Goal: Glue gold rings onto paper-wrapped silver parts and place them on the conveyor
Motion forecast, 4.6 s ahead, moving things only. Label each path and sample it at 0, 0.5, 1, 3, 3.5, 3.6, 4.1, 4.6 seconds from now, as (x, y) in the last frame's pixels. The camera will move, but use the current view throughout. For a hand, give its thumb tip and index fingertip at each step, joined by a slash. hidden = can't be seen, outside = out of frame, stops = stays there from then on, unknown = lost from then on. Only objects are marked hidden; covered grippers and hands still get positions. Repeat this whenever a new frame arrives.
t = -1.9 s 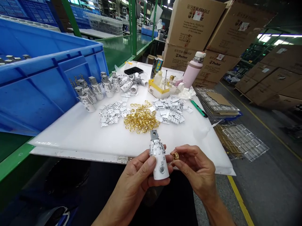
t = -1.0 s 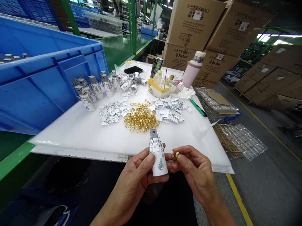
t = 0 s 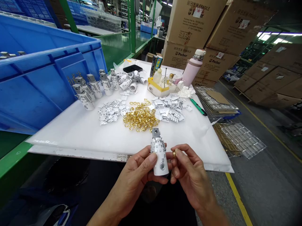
white and grey cylindrical model part: (159, 154) (157, 154) (155, 152) hidden (141, 144) (137, 143) (128, 131) (124, 134)
gold ring: (174, 154) (174, 157) (167, 165) hidden (144, 153) (141, 153) (131, 143) hidden
thin dark applicator pin: (165, 77) (165, 77) (165, 77) (165, 77) (165, 77) (165, 77) (165, 77) (169, 63)
left hand: (158, 152)/(168, 146) (157, 152)/(165, 146) (162, 159)/(159, 144) unknown
right hand: (177, 150)/(173, 151) (175, 164)/(174, 157) (170, 173)/(164, 167) unknown

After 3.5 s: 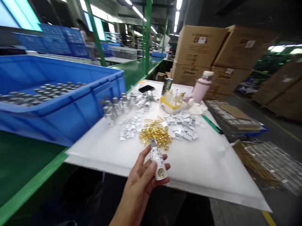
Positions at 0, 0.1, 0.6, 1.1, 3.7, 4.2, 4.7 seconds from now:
white and grey cylindrical model part: (158, 161) (155, 160) (147, 149) (144, 151) hidden hidden hidden
gold ring: (161, 172) (158, 172) (150, 161) hidden hidden hidden hidden
thin dark applicator pin: (176, 97) (176, 97) (176, 97) (182, 88) (174, 95) (174, 97) (172, 94)
left hand: (156, 159)/(151, 147) (152, 158)/(148, 145) (140, 147)/(141, 135) (153, 159)/(142, 137) unknown

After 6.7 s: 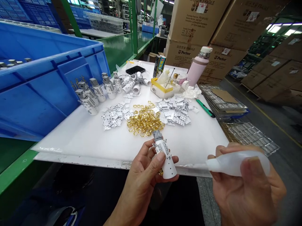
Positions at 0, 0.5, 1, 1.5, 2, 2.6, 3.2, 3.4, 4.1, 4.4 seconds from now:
translucent glue squeeze bottle: (237, 164) (230, 167) (231, 171) (247, 179) (236, 177) (252, 187) (242, 189) (259, 194) (234, 179) (234, 179)
left hand: (165, 150)/(163, 138) (166, 151)/(164, 140) (166, 151)/(164, 141) (165, 150)/(164, 139) (166, 151)/(165, 140) (166, 151)/(165, 141) (165, 151)/(165, 142) (163, 150)/(167, 143) (162, 153)/(172, 145) (161, 154)/(170, 145)
right hand: (244, 155)/(226, 154) (231, 160)/(217, 158) (233, 162)/(219, 160) (247, 170)/(232, 164) (236, 168)/(225, 166) (251, 178)/(234, 171) (241, 178)/(228, 174) (262, 189)/(242, 179) (234, 168)/(223, 168) (235, 168)/(223, 166)

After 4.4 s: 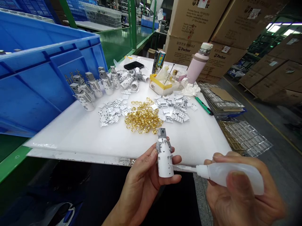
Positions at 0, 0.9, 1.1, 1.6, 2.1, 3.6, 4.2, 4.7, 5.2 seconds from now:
white and grey cylindrical model part: (164, 154) (164, 154) (163, 153) (155, 149) (148, 148) (150, 147) (156, 155) stops
gold ring: hidden hidden hidden hidden (142, 159) (144, 161) (149, 167) stops
translucent glue squeeze bottle: (231, 175) (234, 183) (234, 162) (214, 123) (213, 126) stops
small white patterned panel: hidden hidden hidden hidden hidden (190, 114) (161, 159) (161, 157) (159, 159)
left hand: (158, 151)/(168, 142) (159, 150)/(168, 141) (157, 150)/(166, 141) (153, 146)/(156, 136) (149, 147)/(150, 135) (148, 143)/(151, 137) (154, 146)/(161, 146) (155, 145)/(165, 147) (155, 144)/(165, 145)
right hand: (233, 164)/(221, 163) (236, 172)/(222, 169) (249, 154)/(228, 152) (209, 125)/(216, 122) (180, 113)/(184, 115) (192, 118)/(191, 119) (176, 169)/(165, 164) (178, 168)/(165, 164) (184, 186)/(165, 176)

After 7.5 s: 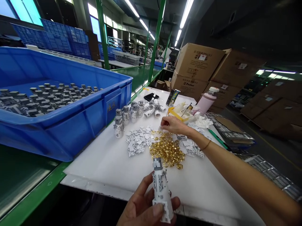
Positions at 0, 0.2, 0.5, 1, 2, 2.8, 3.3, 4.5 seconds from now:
white and grey cylindrical model part: hidden (156, 182) (169, 180) (188, 189) (195, 194) (192, 194) (193, 194) (198, 201)
small white patterned panel: hidden (161, 196) (175, 192) (189, 201) (194, 203) (190, 207) (191, 208) (199, 225)
small white patterned panel: (160, 128) (170, 130) (195, 165) (206, 194) (208, 201) (200, 207) (202, 208) (212, 224)
right hand: (160, 127)/(163, 127) (170, 128)/(173, 130) (197, 165)/(194, 163) (215, 200)/(210, 194) (228, 221)/(216, 208) (225, 224)/(207, 215) (219, 221)/(213, 214) (211, 221)/(202, 209)

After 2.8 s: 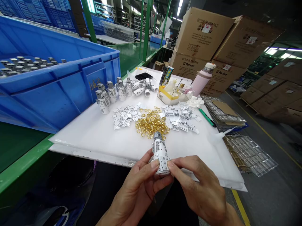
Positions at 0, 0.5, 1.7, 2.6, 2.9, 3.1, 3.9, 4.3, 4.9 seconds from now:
white and grey cylindrical model part: (160, 155) (161, 155) (164, 159) (171, 147) (171, 146) (169, 147) stops
translucent glue squeeze bottle: (218, 137) (218, 137) (218, 137) (218, 137) (218, 137) (218, 137) (229, 160) (230, 163) (225, 164)
small white patterned panel: (157, 164) (158, 165) (160, 175) (165, 158) (165, 156) hidden hidden hidden hidden
small white patterned panel: (165, 164) (166, 164) (171, 174) (171, 161) (169, 161) (167, 161) (161, 158) stops
left hand: (159, 160)/(163, 149) (160, 160)/(163, 146) (165, 169)/(167, 148) (165, 159)/(162, 163) (167, 155)/(163, 161) (163, 155)/(160, 162) (160, 155)/(161, 154) stops
right hand: (183, 175)/(167, 168) (180, 173)/(171, 166) (171, 172)/(166, 165) (174, 168)/(176, 153) (180, 174)/(180, 153) (229, 154)/(235, 144) (239, 155)/(222, 156) (228, 155)/(218, 153) (219, 155)/(213, 154)

